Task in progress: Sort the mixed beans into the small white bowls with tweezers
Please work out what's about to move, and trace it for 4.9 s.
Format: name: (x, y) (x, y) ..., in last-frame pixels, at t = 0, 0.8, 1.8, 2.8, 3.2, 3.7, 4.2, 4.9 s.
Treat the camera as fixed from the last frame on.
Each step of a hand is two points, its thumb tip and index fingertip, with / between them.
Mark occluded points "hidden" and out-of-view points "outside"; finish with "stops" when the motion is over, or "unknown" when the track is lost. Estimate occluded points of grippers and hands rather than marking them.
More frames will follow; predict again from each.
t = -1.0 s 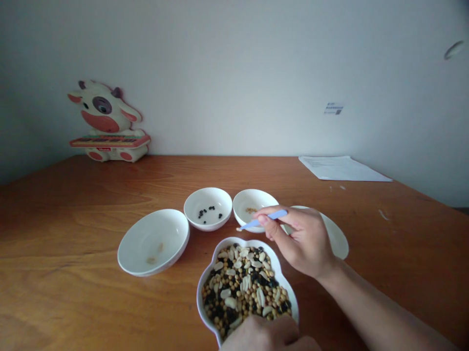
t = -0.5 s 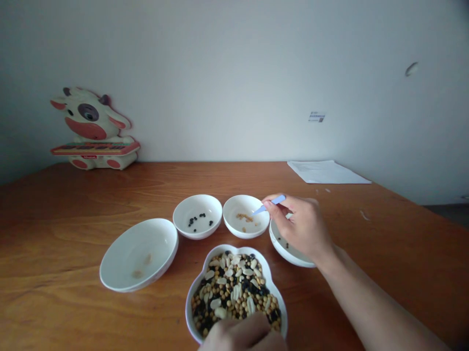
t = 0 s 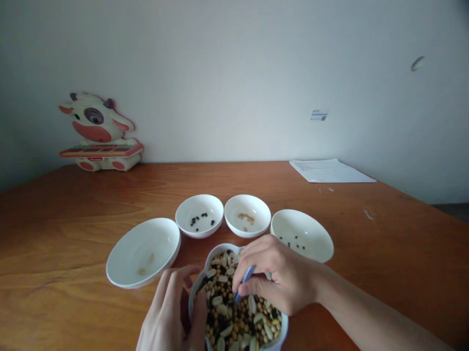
light blue tweezers: (245, 282) (253, 257) (251, 259) (326, 208) (342, 231) (341, 224) (312, 330) (291, 295)
left hand: (204, 289)/(201, 270) (203, 284)/(204, 285) (201, 285)/(205, 284) (191, 288)/(193, 278) outside outside/(210, 330) outside/(210, 344) outside
right hand: (237, 284)/(237, 296) (248, 256)/(248, 268) (246, 257)/(246, 270) (320, 207)/(311, 211) (338, 231)/(329, 230) (339, 227)/(329, 228) (317, 333)/(299, 329) (295, 298)/(279, 294)

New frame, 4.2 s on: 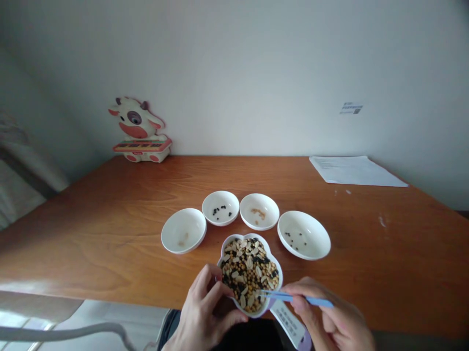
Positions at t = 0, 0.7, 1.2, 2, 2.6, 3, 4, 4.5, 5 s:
light blue tweezers: (295, 297) (285, 276) (280, 269) (280, 266) (280, 266) (278, 265) (271, 265) (272, 266) (280, 272)
purple flower-shaped scoop of mixed beans: (249, 274) (250, 273) (248, 270) (247, 273) (246, 269) (245, 266) (241, 260) (243, 266) (245, 268)
left hand: (242, 312)/(228, 293) (232, 305)/(234, 305) (225, 282)/(227, 273) (224, 270)/(221, 249) (225, 268)/(221, 247) (223, 266)/(220, 244) (224, 255)/(218, 242) (222, 259)/(220, 242) (223, 264)/(220, 245)
right hand: (297, 300)/(286, 295) (288, 278)/(276, 274) (281, 272)/(272, 268) (281, 266)/(273, 263) (278, 265)/(272, 262) (276, 265)/(269, 262) (269, 265)/(264, 260) (272, 266)/(265, 266) (281, 272)/(273, 272)

